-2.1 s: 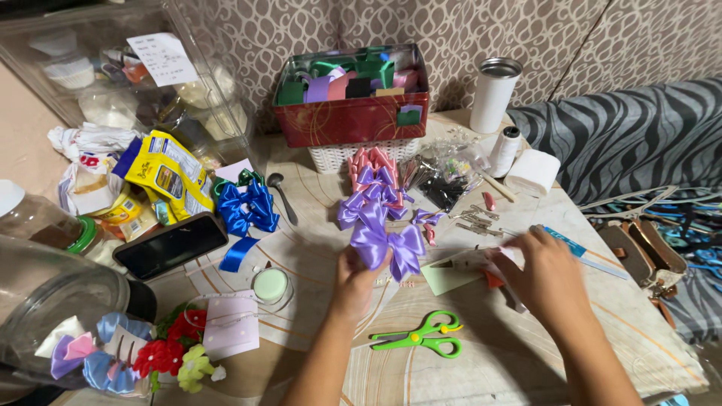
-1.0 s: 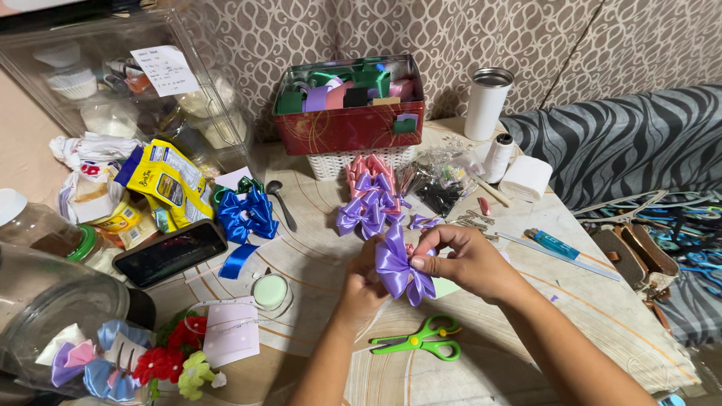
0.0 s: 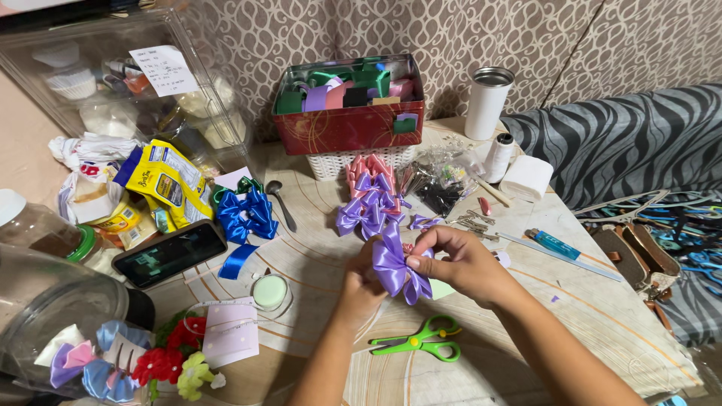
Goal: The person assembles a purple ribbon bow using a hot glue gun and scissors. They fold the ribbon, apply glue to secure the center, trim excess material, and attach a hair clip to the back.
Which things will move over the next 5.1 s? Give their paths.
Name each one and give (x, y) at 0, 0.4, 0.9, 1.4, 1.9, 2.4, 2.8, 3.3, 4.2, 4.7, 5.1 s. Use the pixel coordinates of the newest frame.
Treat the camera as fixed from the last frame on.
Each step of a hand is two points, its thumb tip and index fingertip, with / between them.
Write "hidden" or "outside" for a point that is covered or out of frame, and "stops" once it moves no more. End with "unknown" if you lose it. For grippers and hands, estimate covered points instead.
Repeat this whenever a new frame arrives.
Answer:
purple satin ribbon bow: (400, 264) (380, 240) (381, 242) (387, 247) stops
left hand: (406, 273)/(399, 252) (383, 254)/(375, 238) (383, 255)/(380, 244) (385, 257)/(380, 246) (384, 258)/(380, 243) (385, 258)/(380, 245) (386, 258)/(379, 247) (386, 258)/(380, 243) (386, 259)/(381, 243) stops
right hand: (412, 263)/(414, 257) (393, 246)/(389, 238) (398, 249)/(395, 244) (398, 250)/(396, 246) (398, 252)/(397, 246) (399, 251)/(397, 246) (400, 251)/(398, 245) (400, 250)/(398, 245) (400, 251)/(398, 247) (400, 253)/(396, 253) (399, 254)/(394, 252)

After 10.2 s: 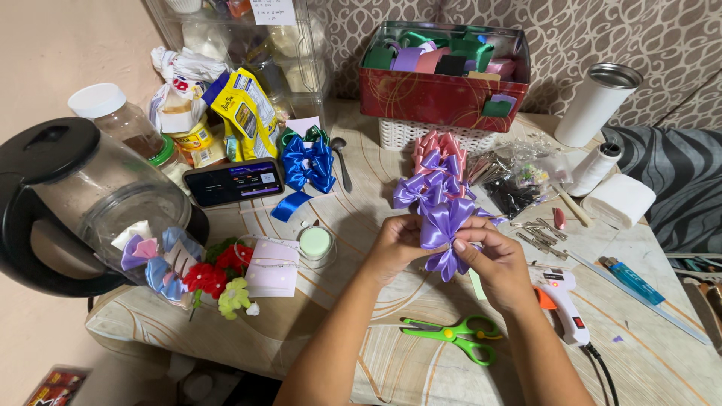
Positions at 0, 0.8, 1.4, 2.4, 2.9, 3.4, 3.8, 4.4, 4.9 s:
purple satin ribbon bow: (446, 237) (439, 227) (442, 237) (460, 222) (472, 220) stops
left hand: (441, 248)/(442, 228) (431, 238)/(430, 223) (434, 248)/(435, 227) (318, 189)/(284, 169) (279, 191)/(234, 189) (279, 190)/(231, 188) (293, 195)/(249, 190) (332, 206)/(288, 189) (341, 206)/(293, 189)
right hand: (459, 248)/(454, 240) (462, 239)/(456, 229) (453, 247)/(449, 237) (467, 228)/(462, 227) (478, 225)/(475, 224) stops

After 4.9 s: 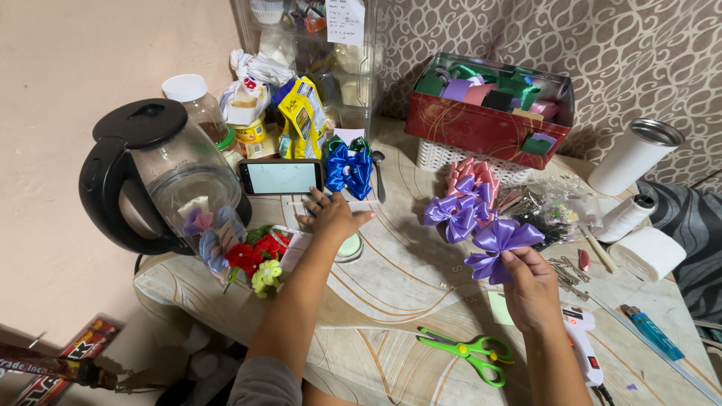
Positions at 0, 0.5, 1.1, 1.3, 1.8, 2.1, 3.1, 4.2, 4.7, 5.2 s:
purple satin ribbon bow: (501, 249) (500, 249) (500, 250) (503, 248) (500, 250) (491, 253) (486, 253) (488, 255) (489, 254) (478, 249)
left hand: (376, 215)/(333, 193) (377, 205)/(335, 185) (381, 204)/(340, 185) (394, 206)/(363, 186) (473, 250)/(484, 242) (471, 257)/(481, 246) (469, 259)/(473, 249) (471, 262)/(477, 249) (472, 261)/(476, 247) (470, 259)/(475, 242)
right hand: (508, 254)/(505, 252) (506, 255)/(503, 252) (505, 256)/(501, 253) (508, 255)/(504, 251) (507, 256)/(504, 255) (499, 260)/(495, 255) (493, 263)/(487, 255) (496, 263)/(490, 259) (497, 261)/(491, 257) (511, 253)/(509, 250)

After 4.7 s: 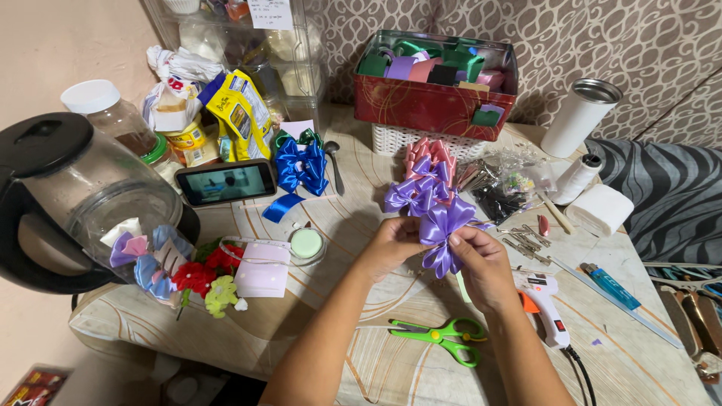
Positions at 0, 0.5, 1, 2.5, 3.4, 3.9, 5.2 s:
purple satin ribbon bow: (447, 236) (436, 233) (384, 189) (358, 215) (352, 215) stops
purple satin ribbon bow: (412, 194) (412, 194) (412, 194) (410, 202) (406, 203) (404, 201) (444, 232)
white hot glue gun: (541, 299) (541, 299) (541, 299) (541, 299) (541, 299) (541, 299) (542, 284)
small purple ribbon knot: hidden hidden (470, 222) (470, 222) (470, 222) (476, 221) (443, 294)
left hand: (432, 244)/(435, 230) (430, 242)/(433, 225) (375, 199)/(377, 198) (354, 189)/(342, 196) (414, 209)/(416, 195) (407, 205)/(406, 196) (445, 237)/(449, 226)
right hand: (456, 242)/(450, 238) (468, 232)/(466, 229) (492, 221)/(485, 216) (425, 212)/(430, 196) (482, 199)/(484, 194) (501, 229)/(491, 217) (553, 312)/(560, 308)

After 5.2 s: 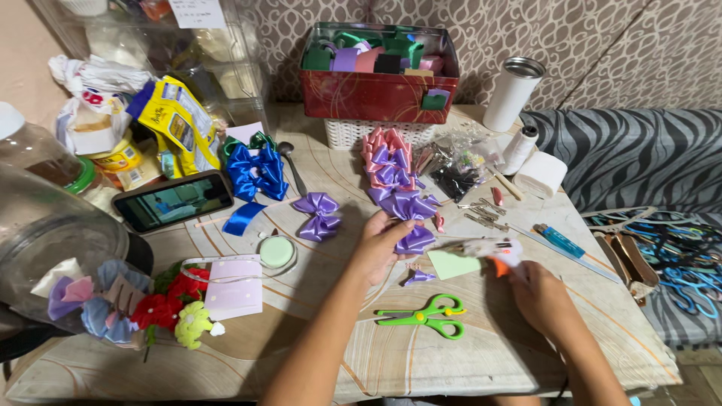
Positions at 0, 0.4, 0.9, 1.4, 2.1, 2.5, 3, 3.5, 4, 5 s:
purple satin ribbon bow: (411, 220) (419, 216) (423, 218) (423, 219) (421, 218) (417, 216) (391, 203) (390, 199) (382, 194) (400, 210)
white hot glue gun: (501, 253) (546, 232) (514, 239) (505, 236) (505, 235) (511, 236) (502, 251) (508, 265) stops
small purple ribbon knot: (419, 276) (419, 276) (419, 276) (419, 276) (419, 276) (419, 276) (419, 276) (419, 276) (427, 225) (407, 216)
left hand: (410, 224)/(411, 213) (419, 231)/(424, 214) (424, 238)/(423, 218) (424, 238)/(424, 221) (422, 236)/(422, 218) (417, 234)/(414, 214) (394, 216)/(391, 205) (390, 212)/(387, 202) (381, 208)/(378, 199) (398, 226)/(398, 215)
right hand: (515, 277)/(520, 271) (531, 274)/(538, 244) (485, 252)/(520, 230) (482, 250)/(511, 234) (485, 251)/(514, 234) (481, 251)/(520, 232) (490, 274)/(528, 255) (436, 285)/(424, 268) (443, 243)/(439, 234) (425, 220)/(420, 211)

